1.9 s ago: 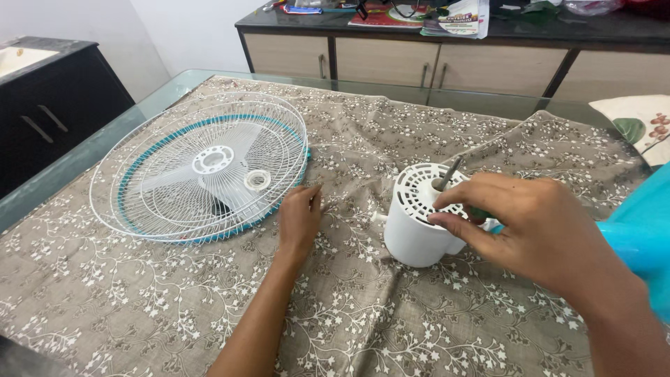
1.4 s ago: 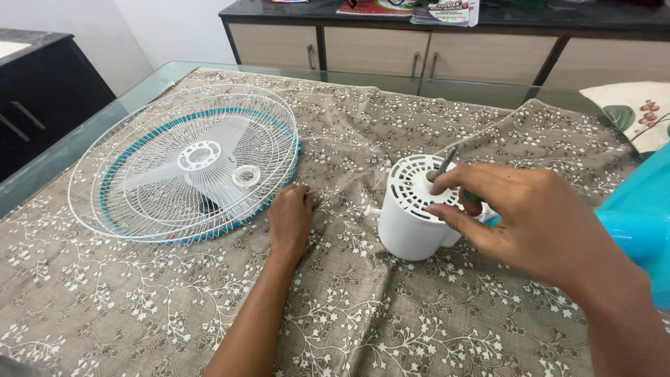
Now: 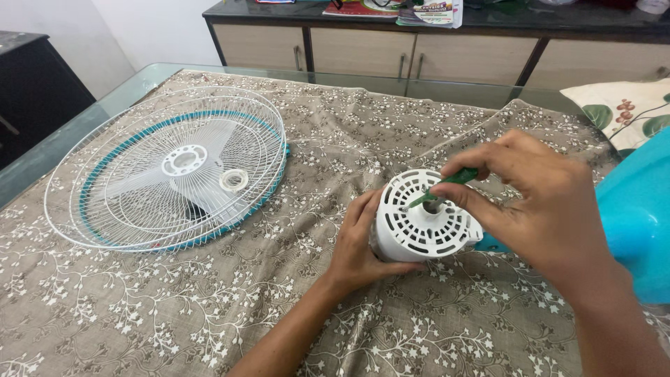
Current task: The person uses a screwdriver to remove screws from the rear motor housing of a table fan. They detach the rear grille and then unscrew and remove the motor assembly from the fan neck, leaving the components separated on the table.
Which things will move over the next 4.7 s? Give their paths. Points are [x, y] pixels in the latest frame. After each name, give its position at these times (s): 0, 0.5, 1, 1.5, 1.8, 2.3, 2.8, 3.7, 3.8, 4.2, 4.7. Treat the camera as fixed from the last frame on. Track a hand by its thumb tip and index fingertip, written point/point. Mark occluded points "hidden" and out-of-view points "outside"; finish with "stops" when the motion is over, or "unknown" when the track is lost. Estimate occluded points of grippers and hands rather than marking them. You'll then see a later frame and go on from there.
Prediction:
green-handled screwdriver: [448, 183] [451, 183] [446, 184] [440, 190] [432, 184] [443, 179] [436, 186] [421, 198] [419, 194] [438, 178] [440, 186]
right hand: [442, 199]/[450, 171] [440, 192]/[453, 167] [433, 188]/[444, 163] [433, 187]/[434, 162] [423, 191]/[416, 165] [426, 181]/[443, 155] [427, 180]/[430, 159] [439, 212]/[409, 181] [429, 206]/[409, 172] [433, 180]/[430, 153] [442, 191]/[433, 164]

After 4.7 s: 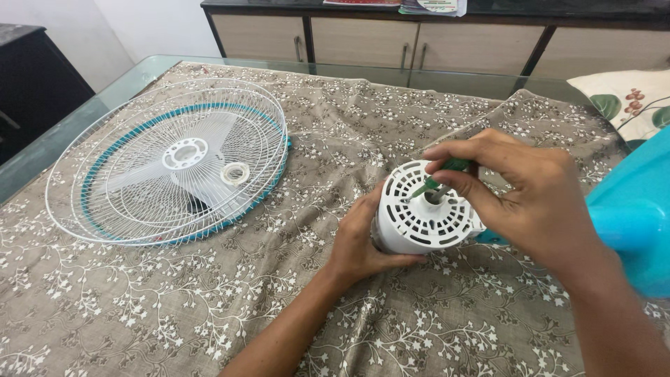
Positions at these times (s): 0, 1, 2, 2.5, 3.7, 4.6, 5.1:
green-handled screwdriver: [440, 176] [437, 183] [438, 193] [439, 184] [421, 194] [445, 170] [446, 171]
right hand: [441, 182]/[433, 154] [431, 196]/[420, 157] [462, 205]/[432, 172] [436, 185]/[431, 154] [442, 203]/[406, 172] [433, 173]/[448, 153] [437, 175]/[445, 154]

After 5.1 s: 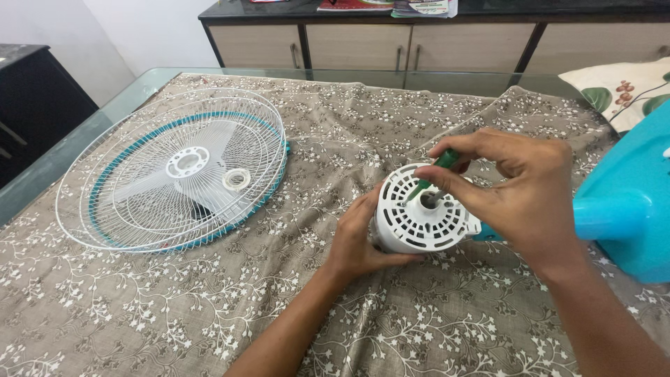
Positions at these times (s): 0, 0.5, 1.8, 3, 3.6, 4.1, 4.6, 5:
green-handled screwdriver: [435, 169] [432, 171] [429, 184] [436, 175] [431, 173] [424, 163] [428, 170] [427, 167]
right hand: [427, 172]/[435, 153] [426, 179]/[423, 153] [434, 193]/[425, 170] [445, 172]/[438, 154] [440, 185]/[426, 161] [412, 172]/[416, 143] [428, 173]/[419, 145] [415, 206]/[376, 176]

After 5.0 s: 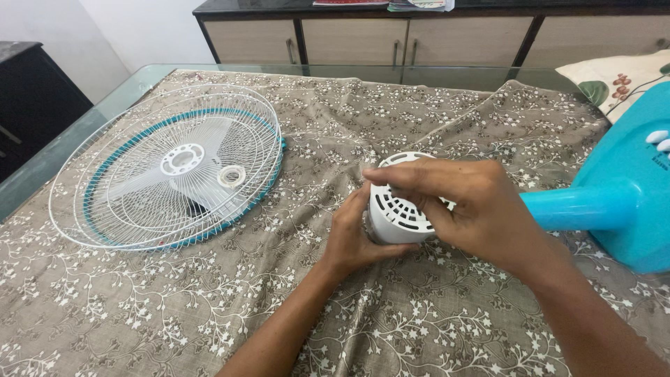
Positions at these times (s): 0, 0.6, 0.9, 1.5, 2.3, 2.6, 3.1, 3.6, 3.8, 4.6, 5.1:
green-handled screwdriver: [423, 161] [422, 158] [423, 161] [418, 174] [414, 167] [416, 168] [403, 177] [404, 166] [405, 166] [398, 183] [407, 168]
right hand: [411, 200]/[371, 170] [411, 169]/[412, 135] [416, 167]/[419, 144] [416, 186]/[405, 161] [395, 178]/[389, 144] [407, 180]/[398, 148] [411, 190]/[385, 162] [399, 180]/[387, 148] [402, 179]/[390, 147] [404, 194]/[383, 170] [405, 170]/[384, 137]

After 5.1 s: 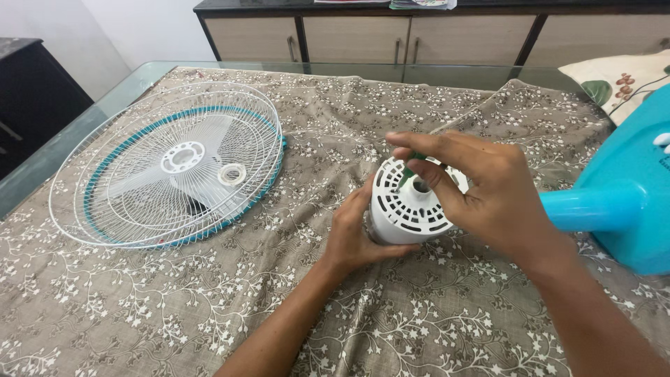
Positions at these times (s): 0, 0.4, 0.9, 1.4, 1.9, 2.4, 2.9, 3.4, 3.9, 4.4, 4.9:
green-handled screwdriver: [411, 167] [427, 156] [421, 169] [422, 166] [422, 165] [419, 167] [423, 161] [422, 159] [418, 163] [408, 163] [423, 156]
right hand: [408, 169]/[388, 135] [418, 154]/[420, 127] [428, 171]/[409, 148] [407, 181]/[410, 148] [421, 168]/[409, 144] [427, 178]/[403, 152] [416, 167]/[413, 144] [426, 165]/[405, 125] [404, 170]/[409, 147] [411, 174]/[392, 138] [409, 168]/[408, 138]

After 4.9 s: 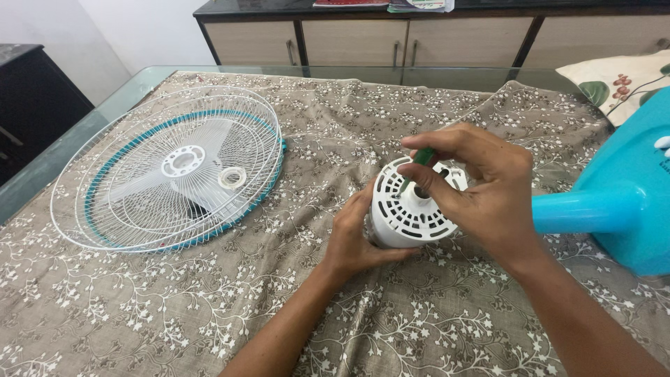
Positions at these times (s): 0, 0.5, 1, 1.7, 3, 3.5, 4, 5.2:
green-handled screwdriver: [420, 160] [421, 161] [423, 161] [411, 171] [399, 180] [428, 160] [418, 161] [420, 161]
right hand: [406, 172]/[405, 142] [418, 173]/[408, 138] [408, 162]/[411, 135] [411, 183]/[398, 148] [409, 189]/[385, 165] [419, 169]/[422, 138] [427, 171]/[405, 116] [413, 176]/[408, 135]

